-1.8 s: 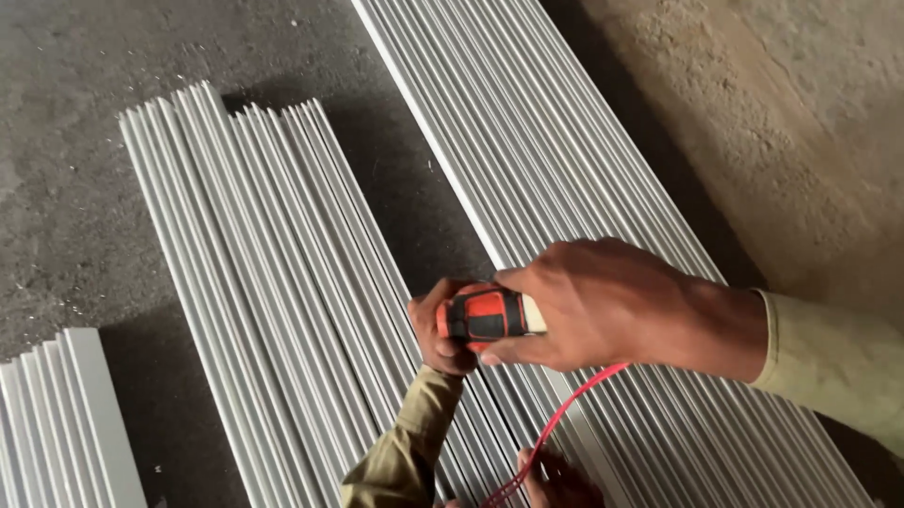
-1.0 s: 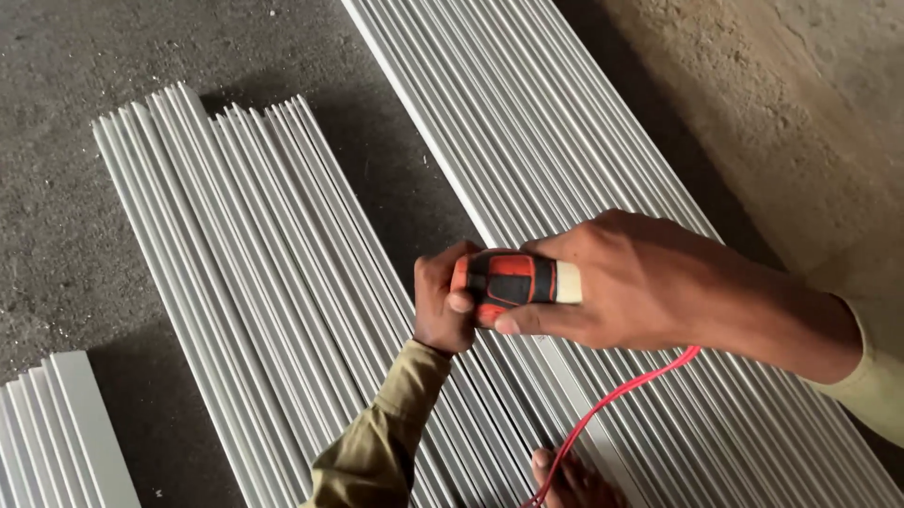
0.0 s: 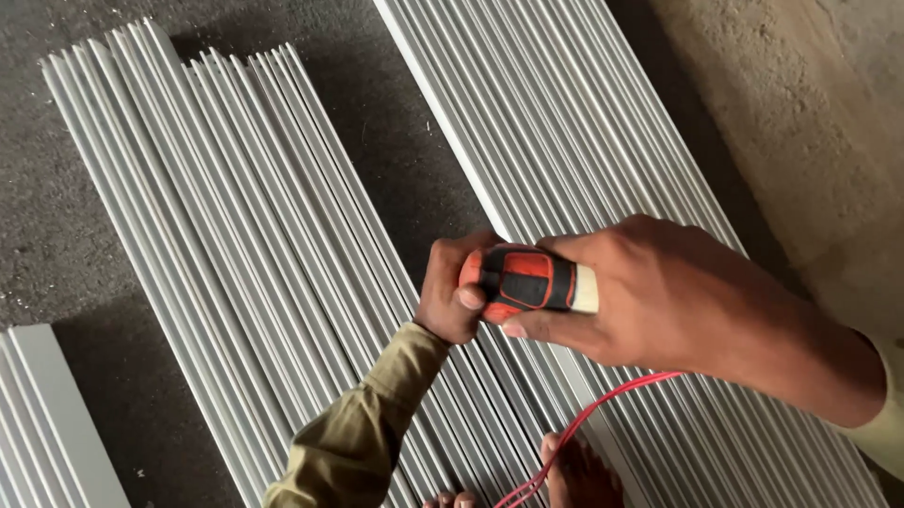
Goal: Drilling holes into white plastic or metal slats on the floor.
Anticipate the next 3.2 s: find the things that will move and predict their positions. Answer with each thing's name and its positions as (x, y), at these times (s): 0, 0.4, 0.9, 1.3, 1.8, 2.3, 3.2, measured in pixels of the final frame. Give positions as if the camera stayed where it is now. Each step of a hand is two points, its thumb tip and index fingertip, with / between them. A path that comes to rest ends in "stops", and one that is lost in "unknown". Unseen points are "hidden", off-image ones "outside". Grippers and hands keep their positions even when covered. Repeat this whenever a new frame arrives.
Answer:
red and black corded drill: (525, 281) (532, 280) (521, 269) (568, 265) (572, 272) (565, 272) (568, 286)
red power cord: (588, 412) (573, 414) (590, 394) (634, 408) (632, 411) (630, 414) (587, 422)
left hand: (471, 297)/(517, 264) (480, 286)/(509, 269) (470, 287)/(507, 257) (514, 260)/(526, 258) (517, 271)/(540, 269) (506, 273)/(546, 262) (523, 286)/(544, 273)
right hand: (509, 341)/(571, 314) (508, 335)/(554, 311) (509, 320)/(559, 304) (546, 312)/(570, 286) (564, 321)/(608, 313) (555, 321)/(600, 305) (545, 328)/(589, 310)

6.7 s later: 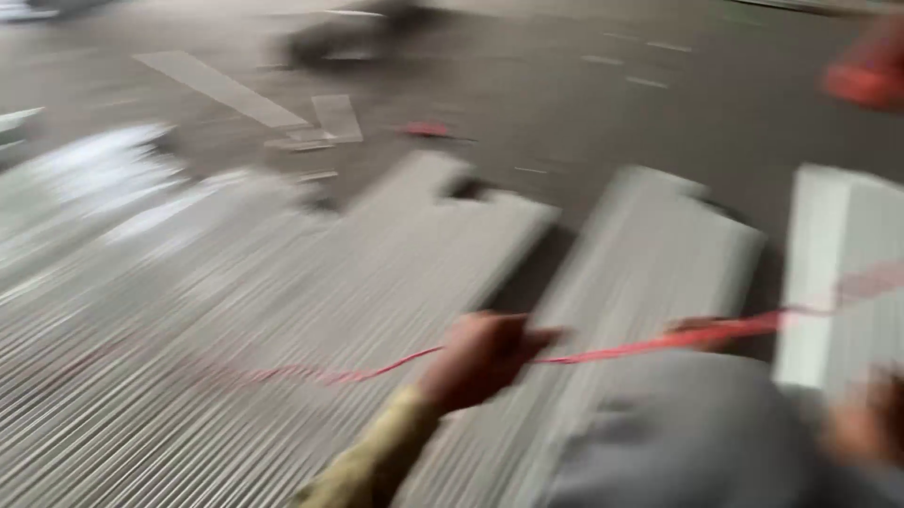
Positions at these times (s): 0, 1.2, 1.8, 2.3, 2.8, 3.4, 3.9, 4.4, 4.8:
red and black corded drill: (869, 73) outside (869, 348) (902, 323) (883, 348) (874, 356) (867, 356) (862, 360) (876, 348)
red power cord: (593, 356) (869, 417) (843, 429) (814, 401) (831, 417) (867, 428) (866, 427) (864, 428) (873, 412)
right hand: (750, 90)/(771, 61) (897, 352)/(899, 345) (864, 360)/(883, 374) (895, 339)/outside (884, 352)/(887, 351) (863, 357)/(877, 368) (855, 363)/(888, 382) (849, 362)/(875, 365) (858, 348)/(881, 357)

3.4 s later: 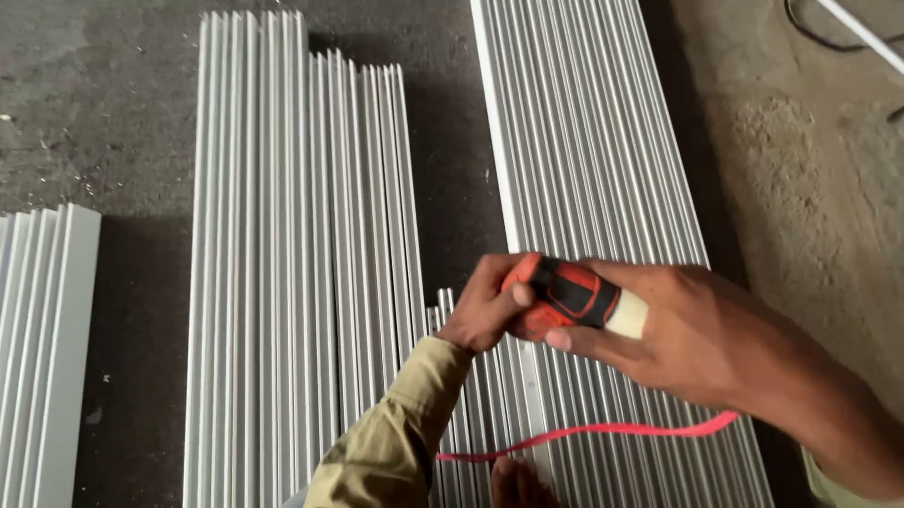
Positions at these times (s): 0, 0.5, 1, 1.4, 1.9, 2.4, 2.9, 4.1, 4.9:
red and black corded drill: (568, 298) (562, 302) (559, 310) (567, 303) (565, 304) (573, 318) (509, 328) (590, 333) (549, 328)
red power cord: (588, 429) (587, 428) (586, 435) (587, 430) (587, 429) (576, 456) (550, 442) (608, 463) (574, 441)
left hand: (528, 294)/(551, 286) (520, 289)/(542, 290) (515, 299)/(535, 296) (525, 285)/(536, 289) (517, 284)/(537, 292) (538, 293)/(542, 300) (453, 328)/(490, 310) (541, 310)/(550, 314) (499, 328)/(522, 317)
right hand: (559, 341)/(575, 312) (553, 350)/(589, 331) (547, 355)/(572, 311) (549, 346)/(574, 308) (547, 349)/(584, 318) (548, 356)/(566, 311) (518, 381)/(544, 324) (573, 379)/(603, 349) (551, 381)/(574, 324)

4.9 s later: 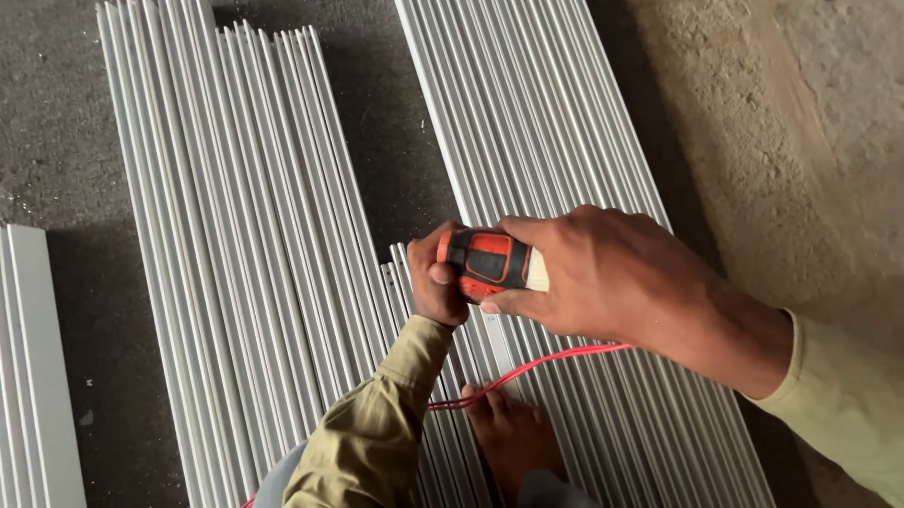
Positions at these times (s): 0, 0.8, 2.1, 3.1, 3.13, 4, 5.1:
red and black corded drill: (490, 264) (497, 250) (523, 240) (551, 275) (549, 278) (569, 254) (537, 227)
red power cord: (530, 365) (534, 363) (554, 347) (507, 422) (509, 425) (521, 393) (548, 338)
left hand: (435, 273)/(471, 259) (440, 249)/(470, 247) (450, 234)/(480, 227) (538, 247)/(545, 213) (541, 238)/(529, 215) (532, 231)/(511, 241) (502, 219)/(522, 232)
right hand: (494, 314)/(512, 255) (489, 303)/(519, 254) (558, 306)/(597, 289) (591, 242)/(556, 318) (594, 250)/(555, 324) (627, 239)/(595, 299) (535, 263)/(619, 274)

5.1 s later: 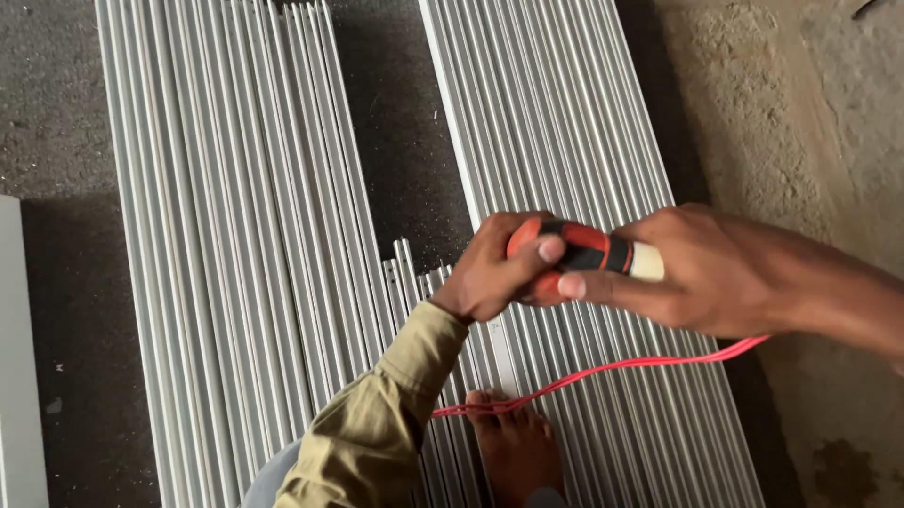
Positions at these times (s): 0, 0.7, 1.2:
red and black corded drill: (582, 255) (554, 254) (547, 271)
left hand: (554, 247)/(558, 255) (514, 244)/(532, 247) (501, 268)/(526, 255)
right hand: (579, 293)/(665, 312) (558, 299)/(614, 287) (539, 318)/(579, 313)

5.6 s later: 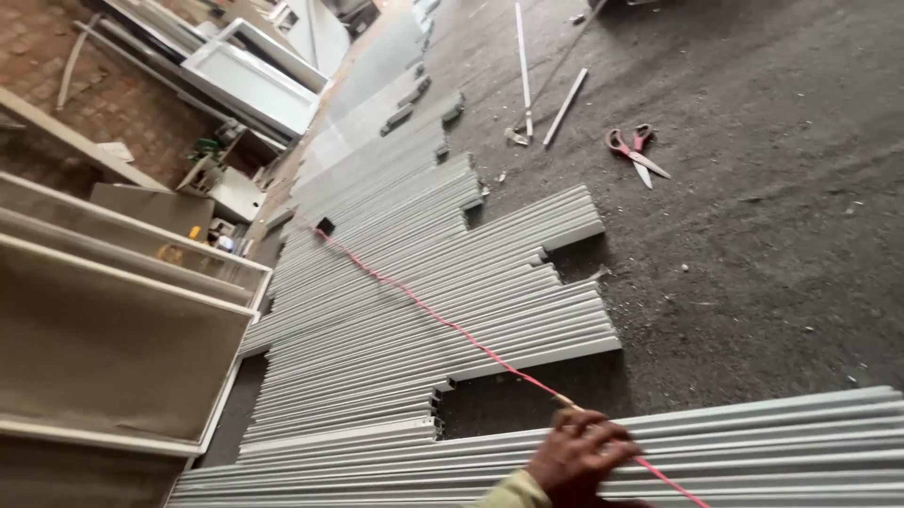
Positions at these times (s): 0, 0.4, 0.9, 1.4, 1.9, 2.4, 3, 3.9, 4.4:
red and black corded drill: hidden outside outside outside outside outside outside outside (825, 322)
red power cord: (516, 373) (472, 405) outside outside outside outside outside outside (543, 466)
left hand: (648, 497)/(638, 455) (810, 486)/(809, 458) outside outside outside outside outside (624, 354)/(622, 327) unknown

